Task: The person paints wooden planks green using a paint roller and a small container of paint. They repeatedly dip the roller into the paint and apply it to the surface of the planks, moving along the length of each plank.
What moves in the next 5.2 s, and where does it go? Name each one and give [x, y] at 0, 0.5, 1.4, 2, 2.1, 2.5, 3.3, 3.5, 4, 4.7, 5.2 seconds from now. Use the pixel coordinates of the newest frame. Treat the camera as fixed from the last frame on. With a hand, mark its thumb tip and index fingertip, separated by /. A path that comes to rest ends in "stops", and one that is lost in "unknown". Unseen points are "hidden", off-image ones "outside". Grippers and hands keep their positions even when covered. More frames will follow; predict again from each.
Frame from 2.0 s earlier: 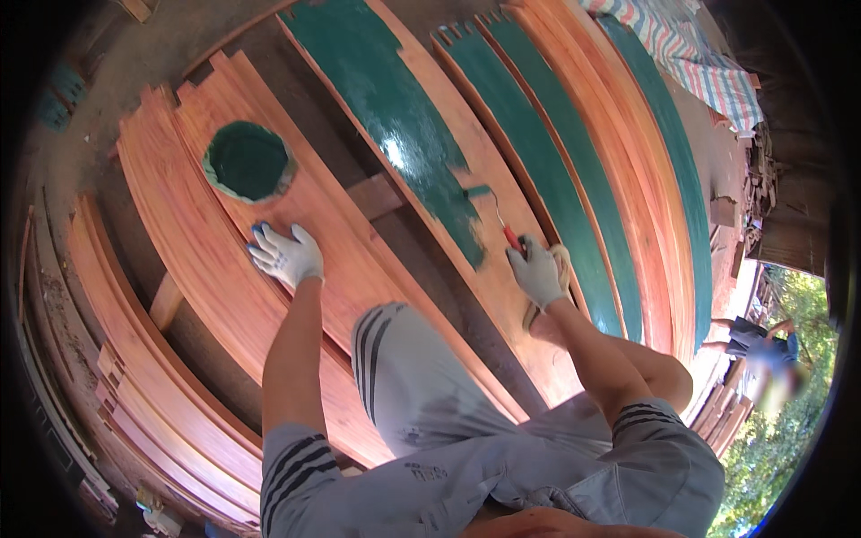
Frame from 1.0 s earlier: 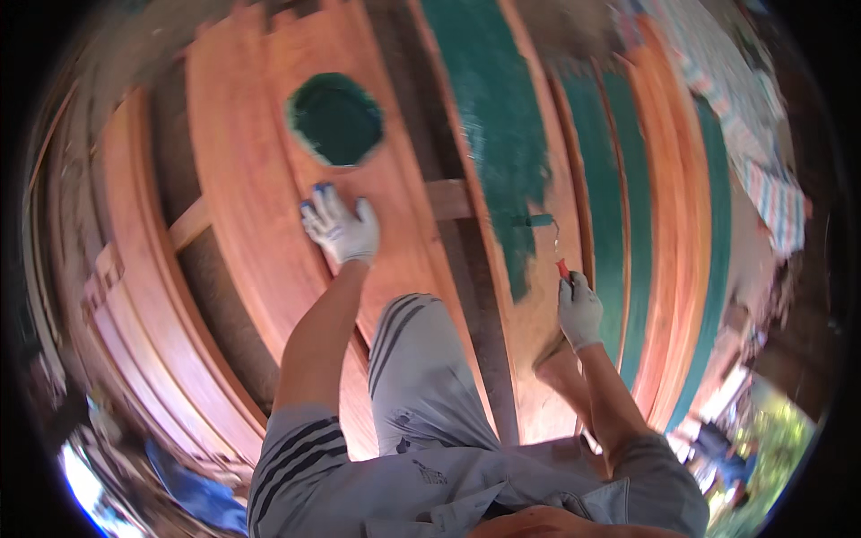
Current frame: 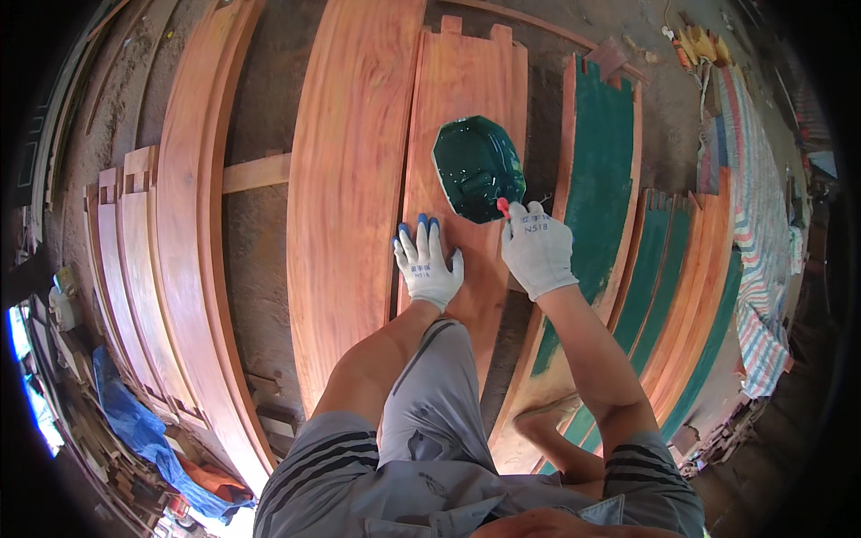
small paint roller with red handle: [496, 199] [513, 197] [624, 228] [620, 199] [618, 207] [582, 316] [639, 133] [640, 118] [641, 164] [636, 136] [632, 190]
small container of green paint: [479, 168] [479, 168] [563, 159] [476, 139] [468, 139] [461, 141] [471, 145] stops
left hand: [456, 253]/[433, 220] [449, 210]/[435, 195] [519, 158]/[506, 165] [428, 146]/[425, 163] [417, 147]/[416, 164] [412, 145]/[413, 164] [431, 223]/[404, 206] [430, 227]/[404, 210] [428, 230]/[400, 212] [426, 227]/[402, 209] [431, 221]/[406, 204]
right hand: [512, 220]/[517, 211] [535, 221]/[532, 213] [633, 255]/[623, 248] [620, 219]/[624, 214] [612, 230]/[618, 224] [574, 341]/[584, 329] [633, 151]/[638, 147] [631, 136]/[635, 135] [633, 189]/[641, 180] [629, 158]/[635, 151] [625, 216]/[634, 205]

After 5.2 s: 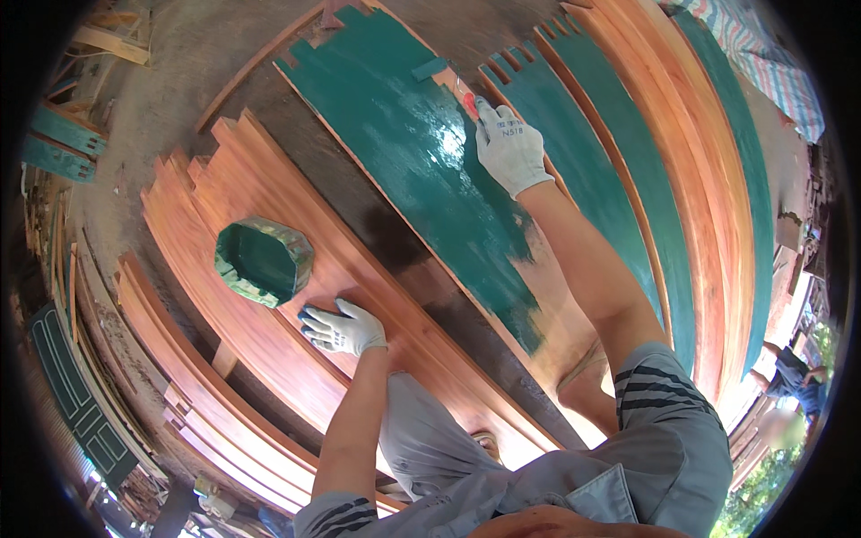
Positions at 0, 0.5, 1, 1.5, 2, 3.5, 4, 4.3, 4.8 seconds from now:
small paint roller with red handle: [461, 93] [499, 148] [548, 216] [594, 310] [589, 343] [587, 340] [542, 268] [587, 349] [603, 397]
left hand: [334, 299]/[303, 308] [332, 288]/[300, 299] [331, 277]/[297, 288] [336, 266]/[298, 274] [421, 327]/[387, 327] [436, 330]/[398, 328] stops
right hand: [481, 126]/[481, 103] [517, 184]/[518, 159] [560, 250]/[561, 234] [597, 337]/[598, 317] [593, 370]/[598, 350] [595, 359]/[600, 350] [557, 292]/[557, 279] [594, 368]/[596, 355] [609, 413]/[612, 403]

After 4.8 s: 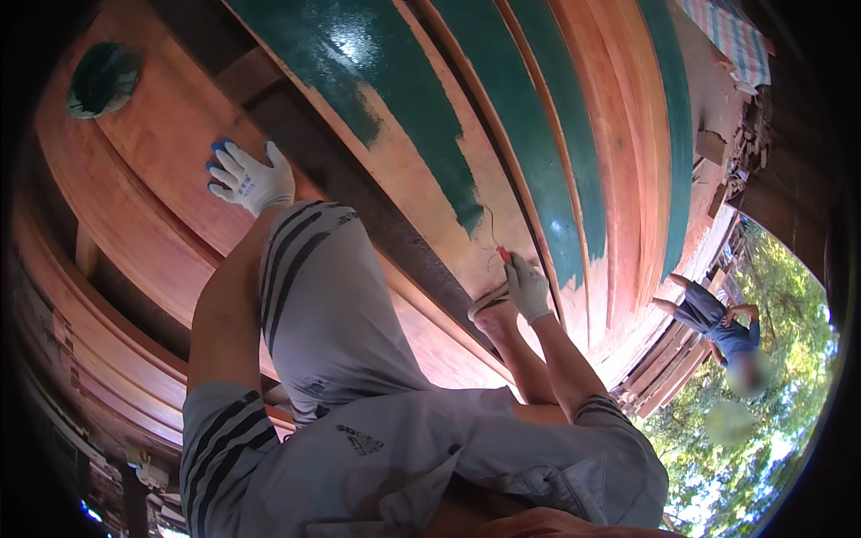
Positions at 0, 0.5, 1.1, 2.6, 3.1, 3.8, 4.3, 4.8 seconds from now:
small paint roller with red handle: [496, 243] [359, 48] [495, 250] [487, 265] [348, 73] [375, 131] [405, 167] [439, 215]
right hand: [508, 264]/[510, 253] [381, 65]/[389, 68] [504, 267]/[506, 256] [496, 285]/[498, 275] [363, 98]/[370, 104] [386, 156]/[393, 148] [417, 193]/[424, 182] [449, 240]/[454, 232]

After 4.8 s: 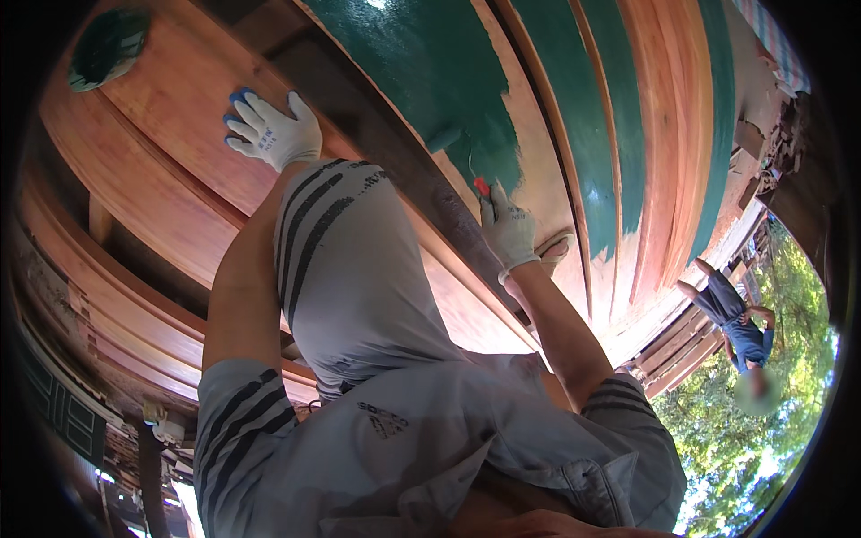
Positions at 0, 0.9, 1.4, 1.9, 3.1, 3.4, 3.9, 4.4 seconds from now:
small paint roller with red handle: [475, 174] [522, 252] outside [474, 33] hidden hidden hidden hidden
left hand: [293, 93]/[245, 91] [288, 93]/[241, 91] [292, 101]/[244, 96] [289, 97]/[244, 93] [231, 86]/[191, 85] stops
right hand: [485, 201]/[490, 192] [530, 274]/[535, 267] [448, 20]/[457, 22] [487, 55]/[492, 60] unknown

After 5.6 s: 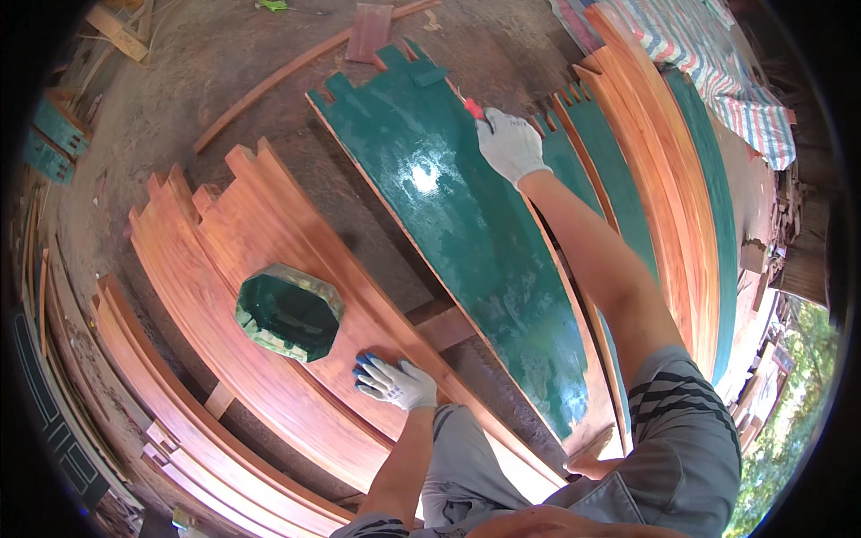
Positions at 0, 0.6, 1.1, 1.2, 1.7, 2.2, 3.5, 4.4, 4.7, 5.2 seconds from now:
small paint roller with red handle: [464, 98] [479, 112] [488, 122] [496, 135] [542, 224] [533, 208] [558, 249] [569, 277] [582, 324] [576, 300]
right hand: [481, 123]/[488, 123] [497, 136]/[504, 137] [507, 147]/[513, 148] [514, 161]/[519, 161] [557, 251]/[559, 247] [551, 236]/[552, 233] [573, 275]/[574, 269] [581, 306]/[583, 297] [592, 346]/[595, 337] [589, 327]/[591, 316]

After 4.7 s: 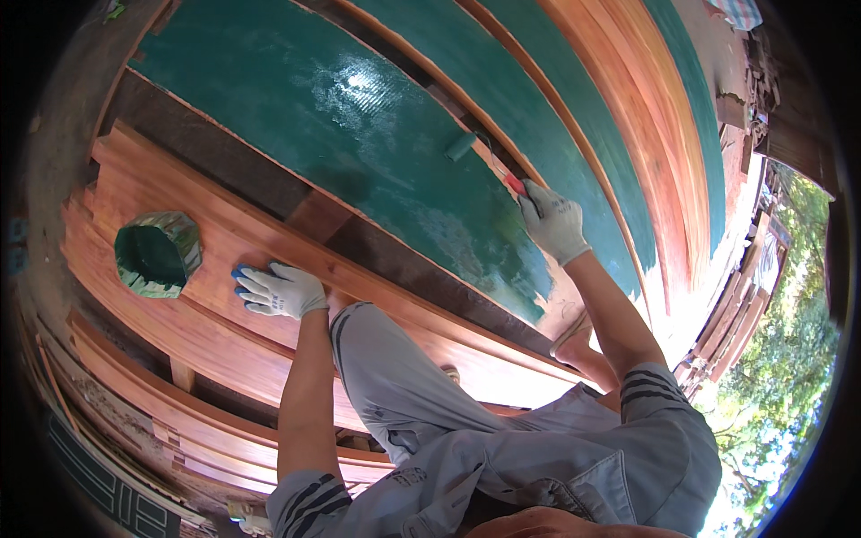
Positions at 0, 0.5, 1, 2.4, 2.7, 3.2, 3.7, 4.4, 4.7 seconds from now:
small paint roller with red handle: [502, 172] [481, 143] [533, 205] [514, 178] [529, 194] [527, 193] [565, 246] [566, 248] [548, 216]
left hand: [270, 264]/[239, 268] [267, 259]/[235, 264] [264, 260]/[234, 265] [257, 250]/[226, 256] [254, 248]/[223, 254] [248, 245]/[218, 251] stops
right hand: [524, 199]/[526, 186] [509, 174]/[510, 160] [551, 226]/[551, 213] [539, 205]/[536, 192] [549, 219]/[548, 206] [549, 219]/[547, 204] [579, 264]/[579, 252] [579, 267]/[579, 254] [564, 240]/[563, 228]

